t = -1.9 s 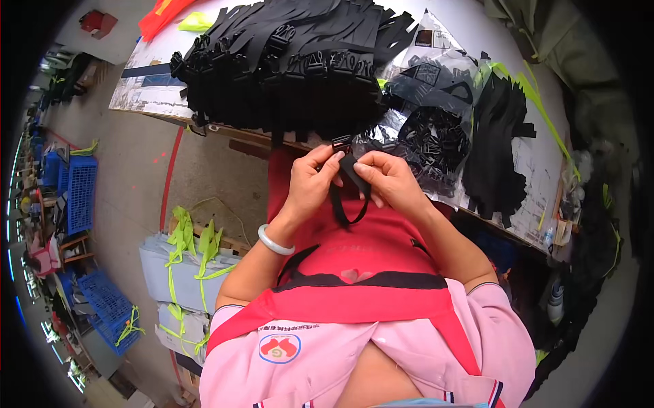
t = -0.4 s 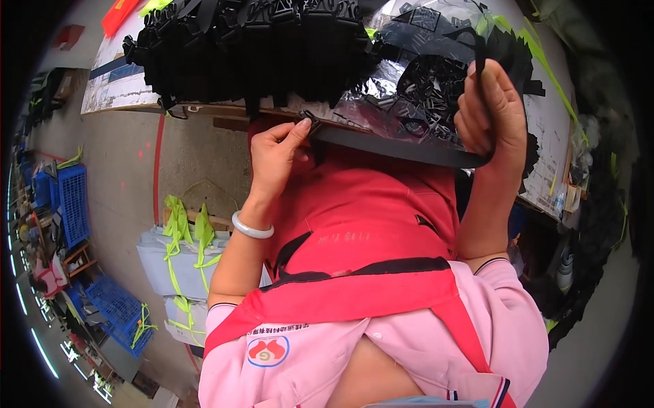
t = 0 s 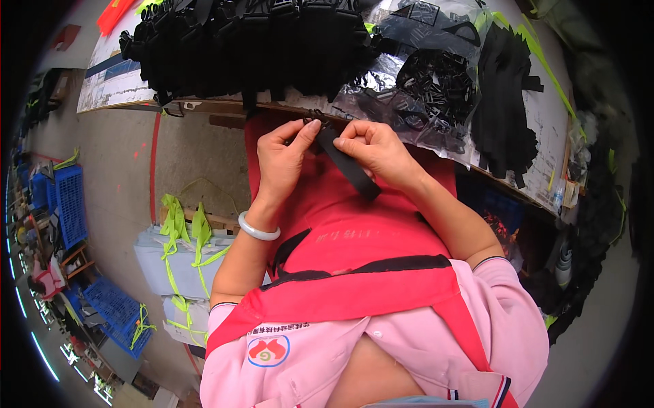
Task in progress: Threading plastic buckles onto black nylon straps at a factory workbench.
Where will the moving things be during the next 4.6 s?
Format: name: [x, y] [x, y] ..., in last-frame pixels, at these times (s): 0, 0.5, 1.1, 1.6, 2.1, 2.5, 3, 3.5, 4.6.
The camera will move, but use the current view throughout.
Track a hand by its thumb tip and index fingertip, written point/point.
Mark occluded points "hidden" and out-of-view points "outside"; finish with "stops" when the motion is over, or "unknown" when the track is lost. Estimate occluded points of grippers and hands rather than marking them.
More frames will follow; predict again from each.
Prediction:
black nylon strap: [353, 171] [324, 164] [338, 179] [328, 181] [315, 204] [294, 145] outside hidden hidden
black plastic buckle: [317, 120] [287, 110] [314, 131] [304, 124] [294, 157] [280, 186] [269, 5] hidden hidden
black plastic buckle: hidden hidden hidden hidden hidden hidden hidden [323, 121] [369, 159]
left hand: [315, 124]/[319, 128] [280, 117]/[290, 114] [309, 137]/[306, 127] [300, 134]/[300, 122] [288, 165]/[292, 153] [271, 188]/[277, 180] [266, 29]/[264, 15] [288, 98]/[328, 94] [370, 162]/[372, 165]
right hand: [339, 145]/[342, 151] [334, 111]/[327, 119] [317, 155]/[329, 168] [327, 119]/[326, 131] [305, 153]/[310, 160] [319, 59]/[330, 52] outside [325, 130]/[324, 137] [488, 139]/[487, 136]

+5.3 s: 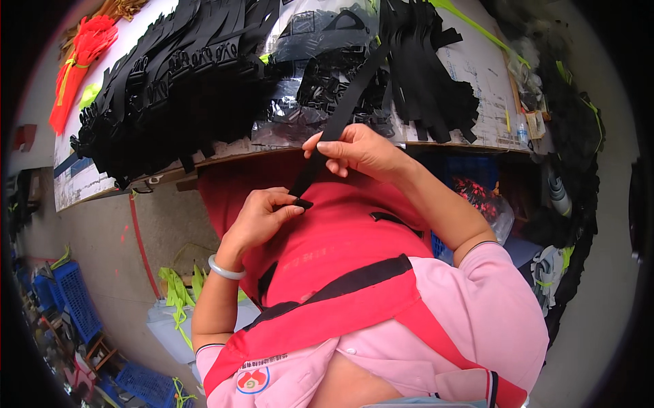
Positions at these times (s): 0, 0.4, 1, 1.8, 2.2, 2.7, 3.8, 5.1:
black plastic buckle: [301, 203] [286, 186] [261, 158] [263, 169] [234, 171] [254, 176] [210, 198] [224, 213]
black nylon strap: [347, 104] [284, 169] [282, 236] [267, 234] [298, 135] [311, 214] [248, 257] [229, 237]
left hand: [298, 210]/[300, 205] [259, 175]/[261, 168] [261, 172]/[265, 160] [250, 175]/[261, 165] [232, 175]/[244, 176] [253, 182]/[259, 181] [205, 207]/[211, 194] [212, 219]/[222, 206]
right hand: [325, 143]/[309, 141] [338, 116]/[334, 118] [283, 173]/[283, 181] [274, 171]/[269, 170] [441, 62]/[406, 48] [277, 184]/[286, 192] [256, 216]/[249, 209] [249, 141]/[246, 136]

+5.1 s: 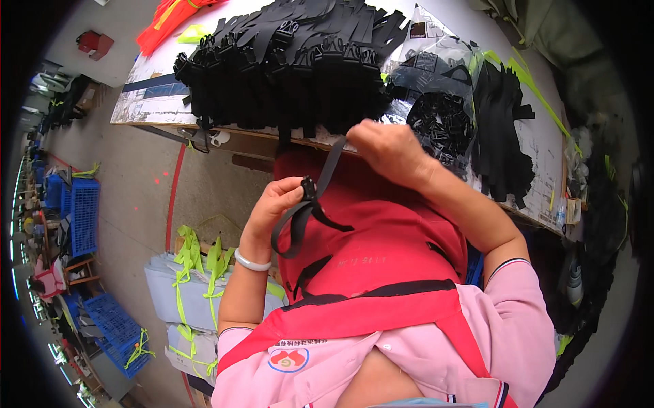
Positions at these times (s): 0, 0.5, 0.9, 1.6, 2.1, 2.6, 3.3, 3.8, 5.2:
black plastic buckle: [309, 189] [188, 36] [203, 46] hidden hidden hidden hidden hidden hidden
black nylon strap: [305, 212] [209, 24] [209, 43] hidden hidden hidden hidden hidden hidden
handful of black plastic buckles: hidden hidden hidden hidden [437, 106] [422, 101] [385, 200] [375, 213] [391, 206]
black plastic buckle: hidden hidden hidden hidden hidden hidden [410, 180] [389, 188] [419, 187]
left hand: [298, 189]/[311, 182] [177, 41]/[188, 35] [190, 48]/[188, 43] [446, 101]/[439, 79] [437, 112]/[436, 95] [432, 108]/[427, 107] [393, 171]/[401, 186] [380, 186]/[391, 197] [412, 187]/[414, 192]
right hand: [360, 137]/[359, 132] [332, 5]/outside [371, 105]/[364, 101] [374, 216]/[366, 213] [374, 215]/[367, 212] [423, 179]/[417, 172] [426, 180]/[422, 171] [487, 173]/[490, 162] [433, 203]/[431, 195]

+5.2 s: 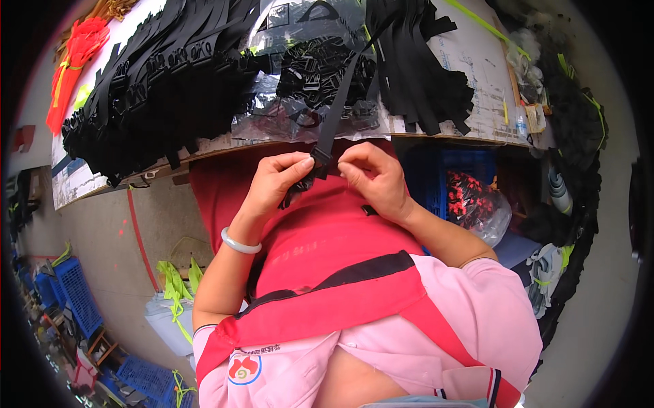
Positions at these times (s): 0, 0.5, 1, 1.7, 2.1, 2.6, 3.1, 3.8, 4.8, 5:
handful of black plastic buckles: [295, 191] [269, 190] [244, 189] [243, 186] [247, 195] [244, 197] [233, 186] [218, 201] [203, 212] [213, 214]
black plastic buckle: [320, 158] [249, 181] [253, 147] [257, 164] [246, 160] [240, 166] [246, 164] [220, 169] [211, 187] [219, 184]
black nylon strap: [342, 94] [348, 133] [287, 185] [289, 191] [264, 155] [301, 181] [292, 191] [225, 175] [236, 247] [243, 244]
left hand: [310, 162]/[318, 165] [247, 189]/[248, 185] [251, 164]/[253, 154] [255, 171]/[253, 158] [242, 163]/[254, 165] [239, 168]/[248, 169] [246, 168]/[249, 166] [209, 180]/[220, 173] [212, 194]/[209, 186] [218, 194]/[217, 185]
right hand: [341, 170]/[336, 163] [434, 40]/[417, 42] [269, 158]/[271, 170] [262, 150]/[258, 149] [268, 162]/[259, 150] [301, 124]/[293, 128] [268, 168]/[273, 173] [242, 162]/[247, 167] [220, 216]/[245, 225] [227, 210]/[247, 220]

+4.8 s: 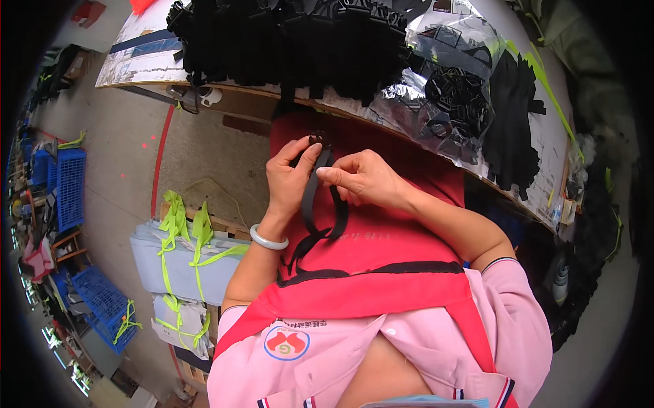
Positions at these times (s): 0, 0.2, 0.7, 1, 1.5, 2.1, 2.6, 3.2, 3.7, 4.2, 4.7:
handful of black plastic buckles: [297, 159] [307, 166] [310, 168] [307, 169] [307, 167] [216, 220] [187, 56] [318, 154] [357, 179] [367, 173] [373, 193]
black plastic buckle: [319, 140] [330, 142] [332, 144] [334, 151] [331, 145] [237, 189] outside hidden hidden hidden hidden
black nylon strap: [319, 209] [328, 209] [335, 207] [335, 209] [333, 201] [282, 99] outside hidden hidden hidden hidden
black plastic buckle: hidden hidden hidden hidden hidden hidden hidden [325, 139] [374, 163] [380, 154] [391, 177]
left hand: [318, 147]/[316, 138] [325, 150]/[326, 141] [326, 154]/[328, 146] [328, 157]/[328, 146] [324, 155]/[328, 148] [228, 187]/[239, 183] [192, 18]/[194, 11] [318, 117]/[334, 121] [376, 160]/[382, 153] [379, 152]/[384, 157] [391, 171]/[391, 181]
right hand: [324, 172]/[339, 192] [332, 170]/[343, 188] [339, 167]/[351, 181] [337, 164]/[348, 176] [342, 152]/[348, 168] [333, 20]/[335, 21] outside [330, 153]/[333, 147] [378, 162]/[367, 165] [494, 158]/[497, 152] [493, 155]/[495, 149]

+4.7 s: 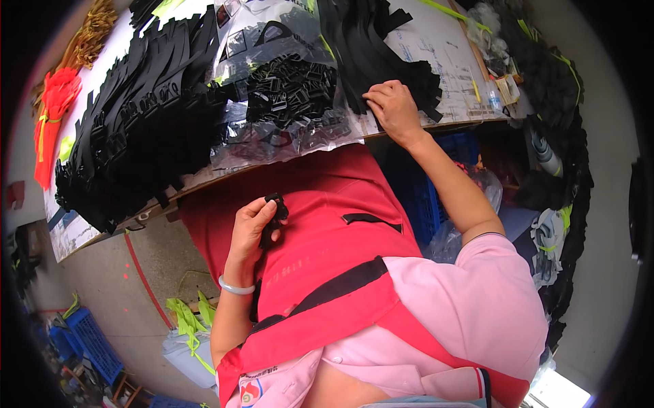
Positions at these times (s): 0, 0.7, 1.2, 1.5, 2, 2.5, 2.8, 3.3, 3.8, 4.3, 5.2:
handful of black plastic buckles: [270, 230] [274, 216] [217, 227] [220, 226] [227, 223] [233, 221] [229, 221] [200, 215] [168, 208] [134, 199] [237, 233]
black plastic buckle: [276, 205] [284, 190] [209, 200] [225, 183] [243, 189] [227, 192] [223, 195] [222, 194] [200, 259] [112, 142] hidden
black nylon strap: [355, 56] [303, 123] [292, 179] [268, 210] [268, 212] [259, 170] [279, 209] [269, 218] [178, 184] [108, 123] hidden
left hand: [271, 201]/[281, 207] [284, 195]/[289, 191] [218, 205]/[221, 201] [228, 195]/[231, 186] [238, 200]/[231, 187] [224, 195]/[235, 194] [217, 197]/[229, 196] [221, 202]/[219, 195] [191, 258]/[196, 250] [111, 171]/[113, 155] [226, 202]/[248, 209]
right hand: [371, 103]/[368, 95] [305, 177]/[300, 176] [315, 95]/[307, 98] [254, 195]/[258, 202] [243, 179]/[240, 177] [252, 173]/[249, 172] [248, 182]/[253, 185] [237, 198]/[243, 201] [168, 84]/[175, 76] [147, 136]/[139, 129] [249, 198]/[237, 195]

